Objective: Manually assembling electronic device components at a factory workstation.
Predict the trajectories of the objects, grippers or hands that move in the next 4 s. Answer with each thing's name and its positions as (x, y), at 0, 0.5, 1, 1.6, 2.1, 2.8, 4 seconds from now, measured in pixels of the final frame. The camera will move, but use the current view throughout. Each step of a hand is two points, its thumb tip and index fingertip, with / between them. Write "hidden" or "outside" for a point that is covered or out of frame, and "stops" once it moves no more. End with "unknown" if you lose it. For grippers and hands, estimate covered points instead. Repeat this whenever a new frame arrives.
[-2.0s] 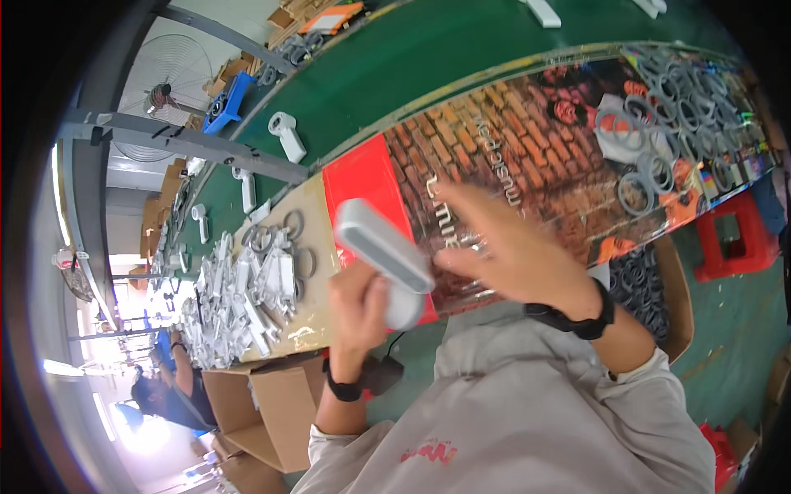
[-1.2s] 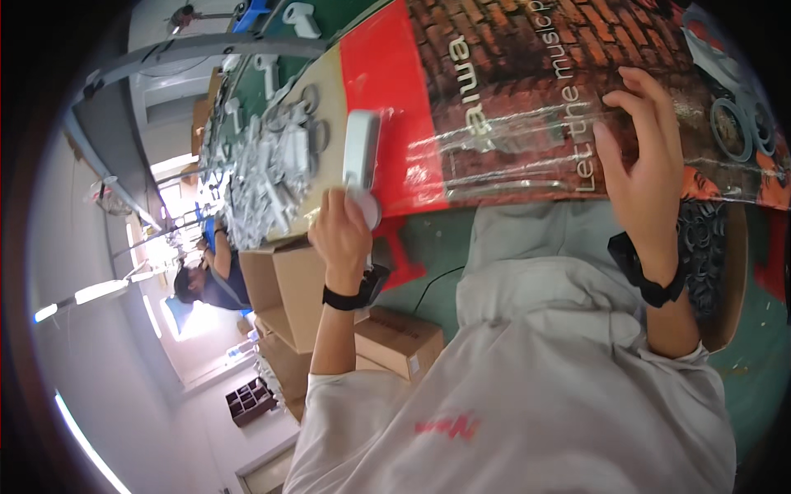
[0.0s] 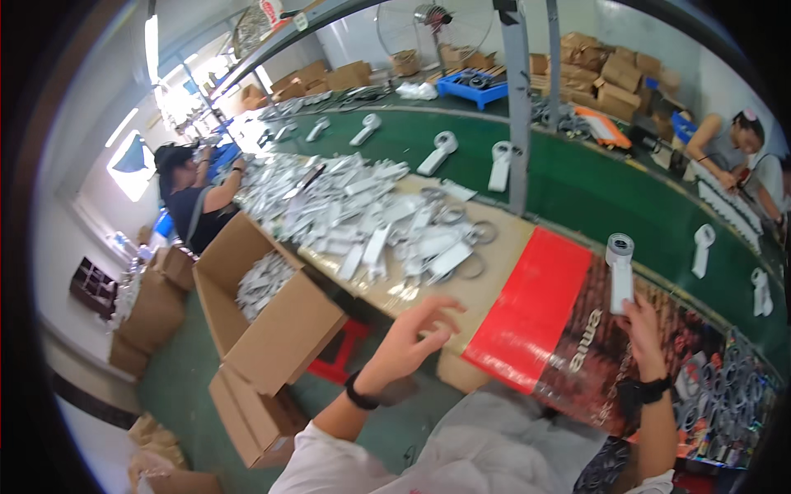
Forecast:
white handheld fan: (620, 273) (622, 196) stops
white handheld fan: (438, 153) (438, 153) (450, 156) (467, 161) (445, 142) (611, 337) (609, 388)
white handheld fan: (499, 165) (499, 165) (499, 165) (488, 155) (457, 138) (653, 345) (669, 355)
left hand: (450, 332)/(459, 305) (458, 334)/(459, 327) (472, 339)/(466, 337) (464, 334)/(460, 333) (457, 312)/(460, 316) (614, 342)/(629, 305) (602, 393)/(625, 356)
right hand: (628, 300)/(625, 292) (485, 214)/(473, 189) (431, 170)/(439, 166) (470, 177)/(481, 166) (434, 183)/(437, 163) (607, 384)/(620, 359) (661, 396)/(659, 388)

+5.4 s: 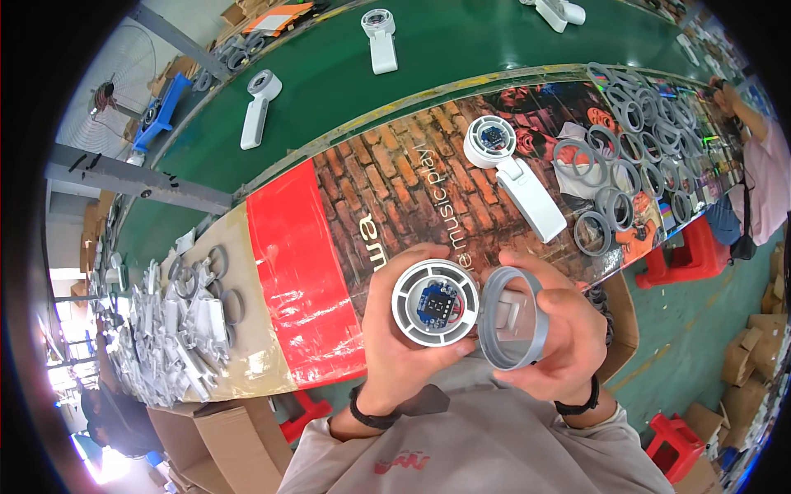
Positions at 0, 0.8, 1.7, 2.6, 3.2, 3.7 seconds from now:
white handheld fan: (445, 306) (417, 321) (392, 322) (446, 401) (464, 380) (422, 460)
gray plastic ring: (512, 317) (434, 341) (460, 348) (464, 413) (501, 377) (461, 427)
left hand: (483, 351)/(425, 253) (466, 293)/(423, 236) (453, 330)/(394, 238) (459, 325)/(450, 271) (486, 343)/(466, 272) (425, 323)/(442, 274)
right hand: (482, 369)/(523, 293) (459, 333)/(445, 274) (463, 346)/(487, 258) (447, 307)/(407, 218) (457, 214)/(402, 244) (467, 366)/(426, 281)

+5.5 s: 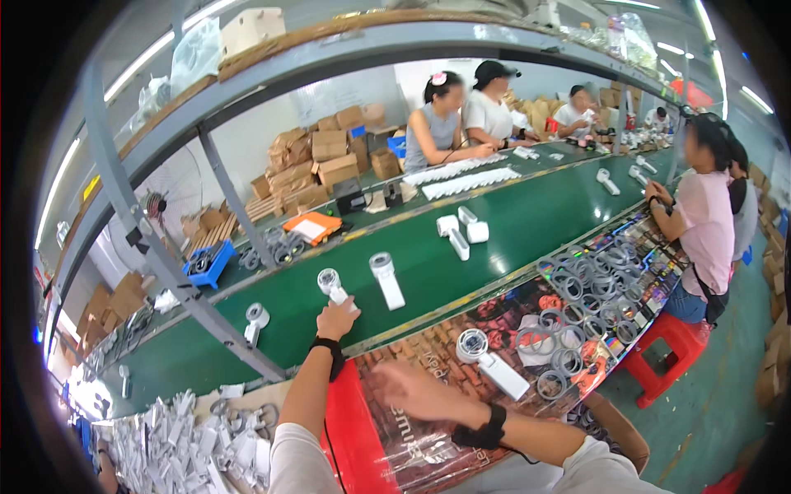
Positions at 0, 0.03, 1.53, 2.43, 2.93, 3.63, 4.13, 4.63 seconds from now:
white handheld fan: (334, 289) (334, 290) (409, 359) (402, 362) (414, 355) (419, 352) (416, 356) (434, 370)
gray plastic ring: hidden hidden (550, 317) (411, 352) (430, 360) (416, 348) (397, 351) (421, 368)
left hand: (359, 315)/(349, 297) (358, 314)/(349, 299) (415, 378)/(391, 319) (428, 369)/(394, 309) (437, 374)/(404, 313) (446, 381)/(417, 322) (444, 373)/(422, 332) (454, 384)/(452, 340)
right hand: (386, 394)/(377, 372) (387, 400)/(376, 379) (557, 312)/(551, 302) (437, 414)/(475, 332) (452, 405)/(502, 326) (446, 394)/(481, 325) (446, 385)/(435, 334) (443, 330)/(429, 321)

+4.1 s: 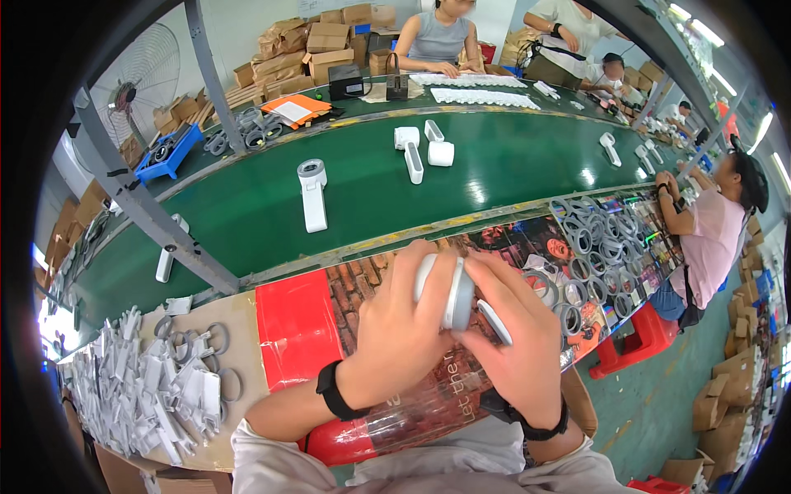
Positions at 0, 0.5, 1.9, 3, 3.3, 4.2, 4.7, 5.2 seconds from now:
white handheld fan: hidden hidden (499, 325) (520, 301) (515, 296) (520, 288) (467, 276) (458, 268)
white handheld fan: (450, 294) (458, 314) (447, 171) stops
gray plastic ring: (463, 296) (467, 318) (440, 147) stops
gray plastic ring: hidden hidden (566, 276) (658, 305) (615, 296) (588, 305) (507, 285) (450, 227)
left hand: (457, 313)/(449, 255) (466, 328)/(484, 273) (482, 318)/(491, 265) (487, 311)/(468, 233) (490, 314)/(465, 224) (497, 317)/(473, 234) (459, 288)/(453, 236) (460, 262)/(444, 214)
right hand: (464, 332)/(473, 262) (468, 256)/(443, 239) (528, 283)/(520, 257) (528, 344)/(573, 252) (519, 332)/(574, 243) (500, 338)/(567, 272) (467, 315)/(468, 253) (474, 249)/(449, 239)

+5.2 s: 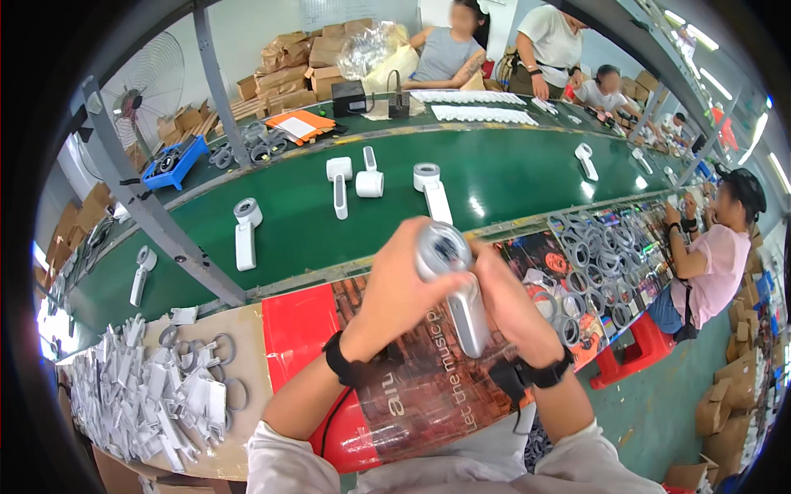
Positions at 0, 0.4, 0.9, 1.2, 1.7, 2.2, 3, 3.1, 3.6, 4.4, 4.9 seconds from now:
white handheld fan: (454, 284) (488, 215) (515, 173) stops
white handheld fan: (340, 185) (340, 185) (341, 163) (484, 213) (528, 306) (521, 307) (520, 345) (525, 364) (604, 315) (600, 300) (569, 295)
gray plastic ring: (445, 248) (474, 192) (511, 152) stops
gray plastic ring: hidden hidden hidden hidden hidden hidden (517, 288) (536, 283) (562, 315) (560, 307) (511, 301)
left hand: (459, 277)/(443, 231) (317, 187)/(311, 185) (325, 182)/(326, 178) (405, 240)/(429, 245) (469, 247)/(468, 228) (489, 275)/(478, 231) (482, 347)/(501, 281) (487, 381)/(519, 317) (487, 327)/(468, 232) (511, 333)/(489, 242) (486, 319)/(487, 246)
right hand: (472, 265)/(448, 255) (494, 232)/(488, 230) (476, 244)/(482, 204) (444, 225)/(435, 205) (479, 287)/(486, 256) (513, 240)/(488, 238) (519, 318)/(515, 254) (530, 322)/(527, 243) (534, 371)/(598, 314) (517, 347)/(586, 303) (502, 336)/(533, 286)

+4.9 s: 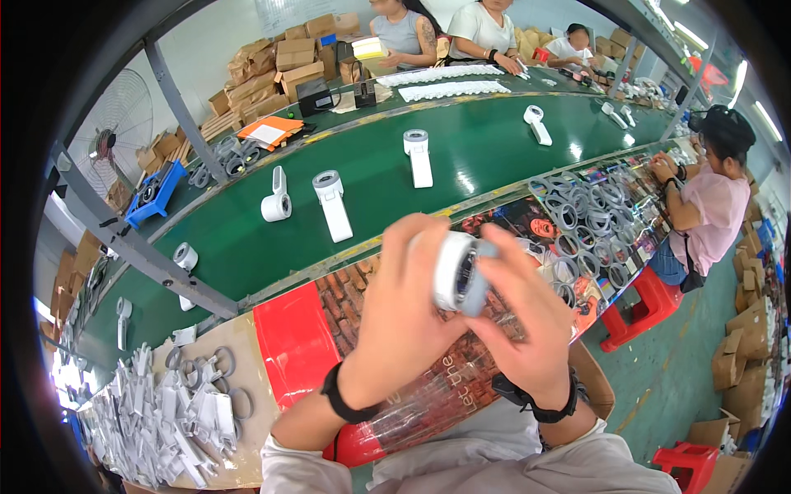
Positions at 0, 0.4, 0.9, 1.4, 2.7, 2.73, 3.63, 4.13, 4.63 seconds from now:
white handheld fan: (452, 272) (468, 298) (436, 222) (420, 146) stops
white handheld fan: (277, 199) (277, 199) (277, 199) (277, 199) (426, 281) (430, 283) (446, 266) (454, 269) (460, 264)
gray plastic ring: (476, 277) (474, 285) (434, 191) hidden hidden hidden hidden hidden hidden
gray plastic ring: hidden hidden hidden hidden (560, 275) (558, 271) (519, 289) stops
left hand: (461, 298)/(444, 222) (473, 301)/(486, 244) (364, 205)/(345, 193) (276, 207)/(255, 200) (428, 277)/(418, 204) (435, 282)/(426, 208) (459, 282)/(413, 203) (470, 310)/(430, 208) (476, 310)/(437, 208)
right hand: (475, 315)/(494, 258) (471, 235)/(451, 219) (465, 234)/(457, 234) (476, 223)/(471, 186) (561, 304)/(563, 265) (558, 302)/(563, 261) (480, 331)/(557, 246) (479, 326)/(550, 274) (474, 336)/(547, 268)

